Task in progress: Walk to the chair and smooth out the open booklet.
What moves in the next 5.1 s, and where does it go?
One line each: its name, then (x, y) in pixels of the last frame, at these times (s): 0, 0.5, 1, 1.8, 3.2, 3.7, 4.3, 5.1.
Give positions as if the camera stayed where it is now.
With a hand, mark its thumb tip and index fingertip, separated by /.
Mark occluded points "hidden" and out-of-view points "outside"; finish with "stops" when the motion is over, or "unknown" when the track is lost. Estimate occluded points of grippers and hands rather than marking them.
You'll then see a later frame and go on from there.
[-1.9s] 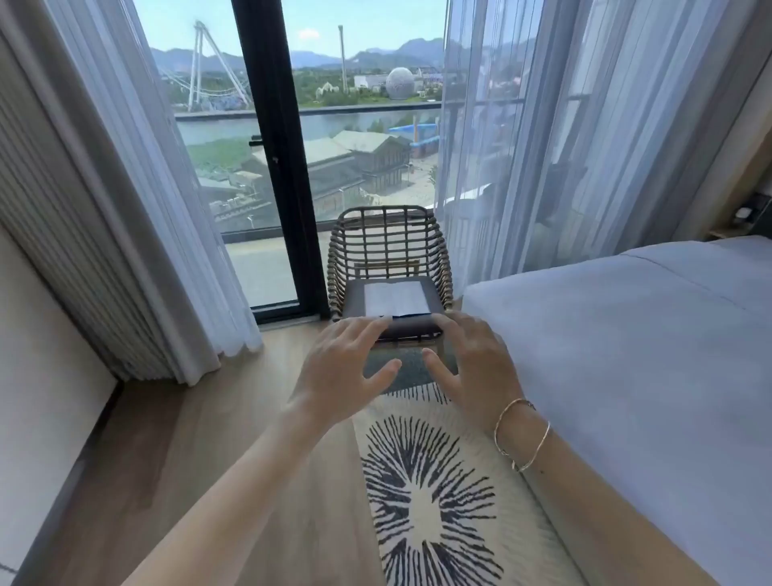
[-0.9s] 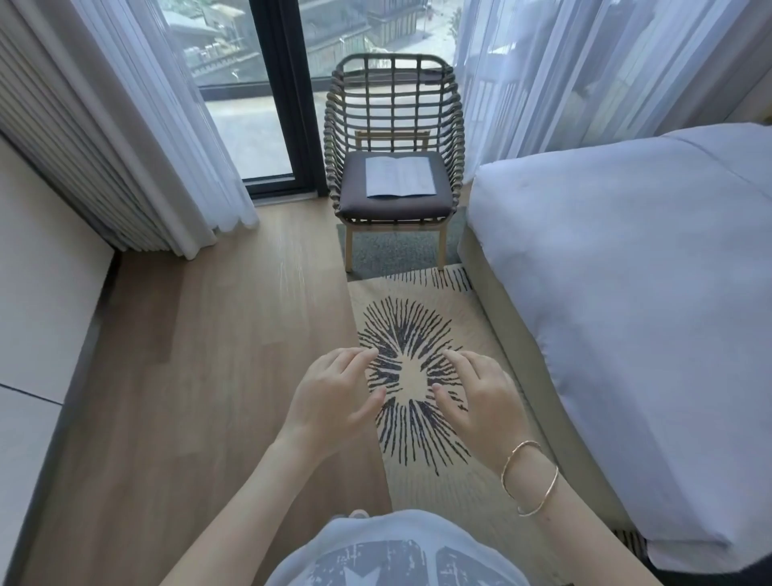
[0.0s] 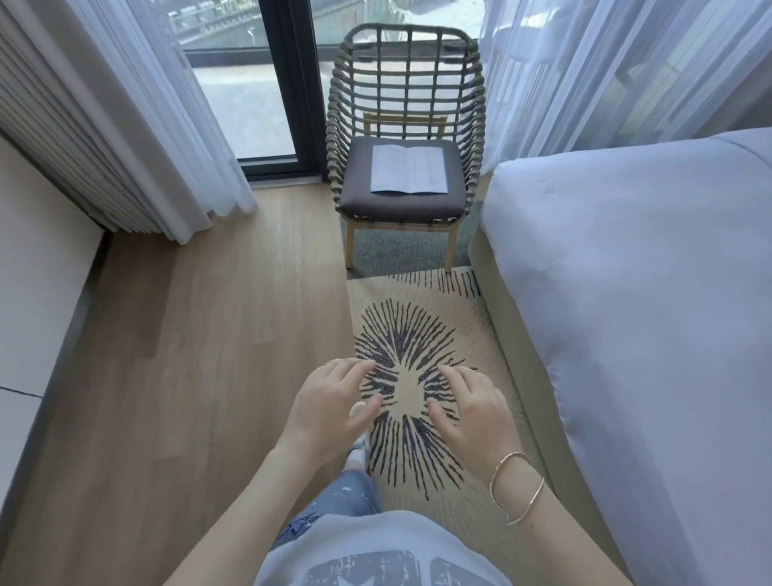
left hand: (379, 392)/(372, 366) (374, 199)/(372, 187) (407, 132)/(403, 127) (414, 50)/(409, 48) (404, 141)/(402, 130) (405, 155)/(403, 150) (387, 159)/(384, 153) (404, 178)/(404, 170)
right hand: (432, 398)/(440, 371) (412, 211)/(422, 203) (443, 136)/(449, 133) (446, 58)/(449, 56) (413, 142)/(414, 133) (409, 157)/(408, 151) (424, 157)/(423, 152) (408, 176)/(408, 169)

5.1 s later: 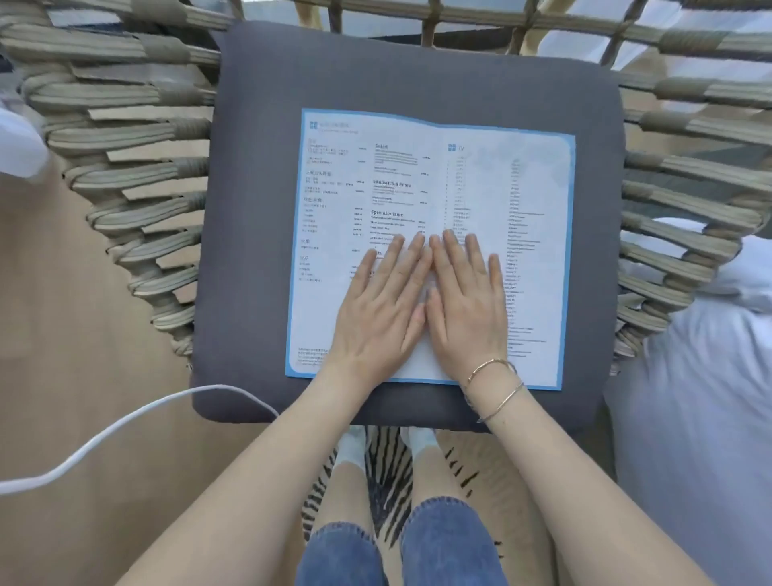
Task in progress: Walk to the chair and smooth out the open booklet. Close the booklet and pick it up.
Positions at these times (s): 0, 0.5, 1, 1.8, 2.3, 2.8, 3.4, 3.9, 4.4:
white booklet with blue border: (432, 246) (432, 246) (432, 246) (432, 259) (476, 254) (525, 253) (488, 261) stops
left hand: (418, 295)/(421, 248) (355, 290)/(348, 241) (353, 290)/(346, 242) (339, 252)/(319, 203) (457, 229)/(451, 135) (540, 238)/(533, 191) (487, 271)/(486, 229) (492, 162)/(479, 115) (478, 176)/(469, 131)
right hand: (435, 284)/(439, 239) (505, 290)/(509, 246) (509, 293)/(512, 248) (500, 299)/(541, 233) (541, 273)/(572, 214) (622, 232)/(621, 193) (537, 273)/(541, 231) (526, 165)/(540, 118) (513, 173)/(529, 131)

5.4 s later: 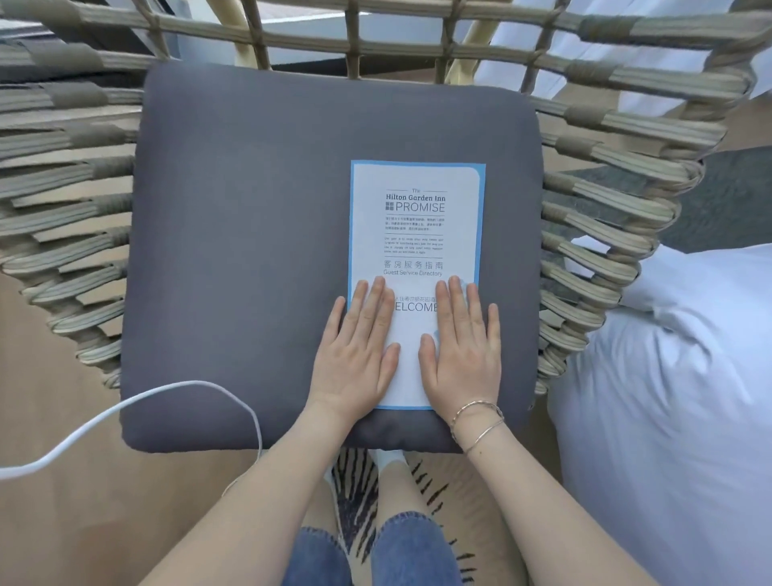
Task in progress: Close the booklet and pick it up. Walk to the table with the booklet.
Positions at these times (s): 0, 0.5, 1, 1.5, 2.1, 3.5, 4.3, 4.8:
white booklet with blue border: (414, 285) (414, 285) (415, 292) (436, 240) hidden hidden hidden hidden
left hand: (391, 338)/(383, 291) (380, 334)/(381, 287) (380, 312)/(370, 255) (374, 260)/(380, 144) unknown
right hand: (430, 333)/(446, 285) (435, 334)/(454, 271) (424, 313)/(466, 252) (532, 268)/(556, 177) unknown

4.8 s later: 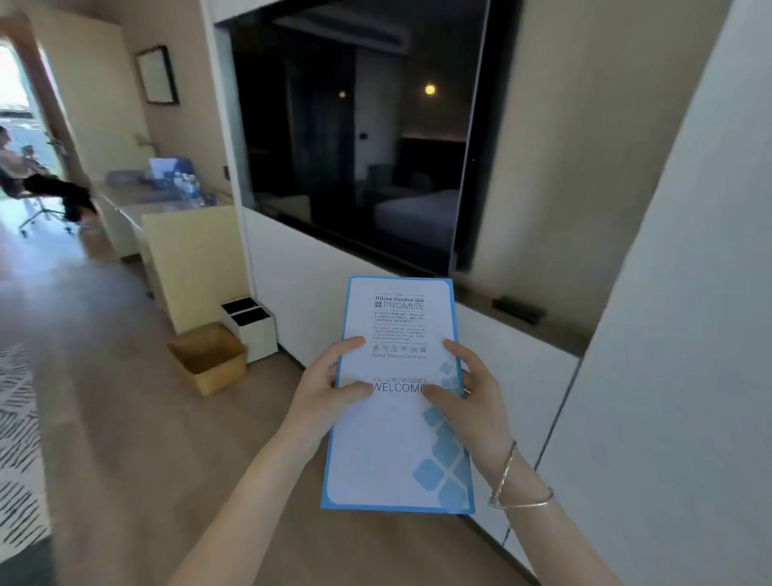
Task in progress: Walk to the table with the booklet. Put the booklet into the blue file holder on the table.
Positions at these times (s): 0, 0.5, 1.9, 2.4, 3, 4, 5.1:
white booklet with blue border: (399, 387) (181, 366) (69, 225) (35, 199) (41, 187) (42, 170) (98, 165)
left hand: (369, 394)/(367, 348) (156, 379)/(130, 350) (57, 229)/(43, 217) (24, 202)/(14, 190) (32, 189)/(23, 181) (35, 169)/(31, 164) (94, 164)/(100, 160)
right hand: (425, 390)/(441, 348) (205, 361)/(205, 322) (81, 225)/(78, 212) (45, 199)/(44, 186) (49, 187)/(49, 179) (49, 171)/(50, 165) (100, 167)/(107, 162)

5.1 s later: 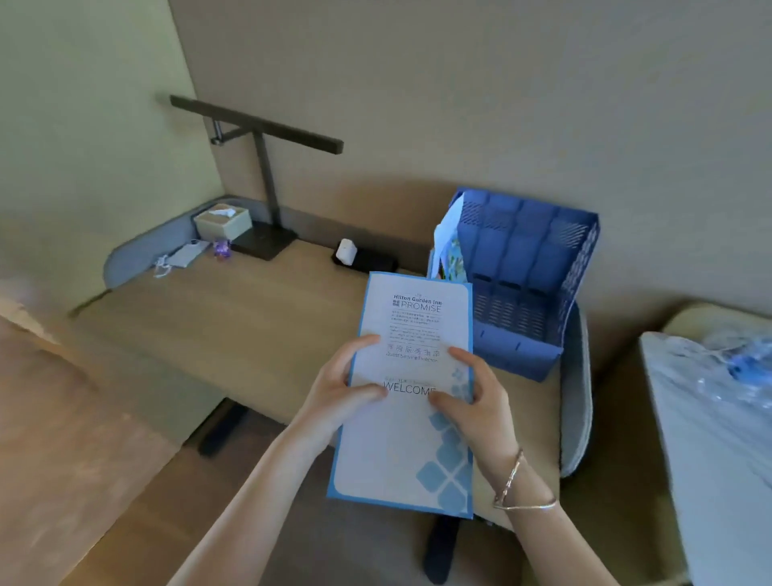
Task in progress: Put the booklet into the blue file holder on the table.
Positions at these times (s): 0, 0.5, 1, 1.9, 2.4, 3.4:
white booklet with blue border: (409, 388) (493, 337) (509, 246) (463, 259) (455, 265) (456, 264)
left hand: (386, 395)/(383, 343) (472, 337)/(474, 298) (475, 262)/(493, 223) (461, 290)/(461, 256) (459, 297)/(457, 262) (464, 292)/(458, 259)
right hand: (432, 398)/(448, 355) (511, 349)/(528, 319) (523, 267)/(536, 233) (475, 277)/(476, 244) (468, 281)/(467, 246) (468, 281)/(467, 246)

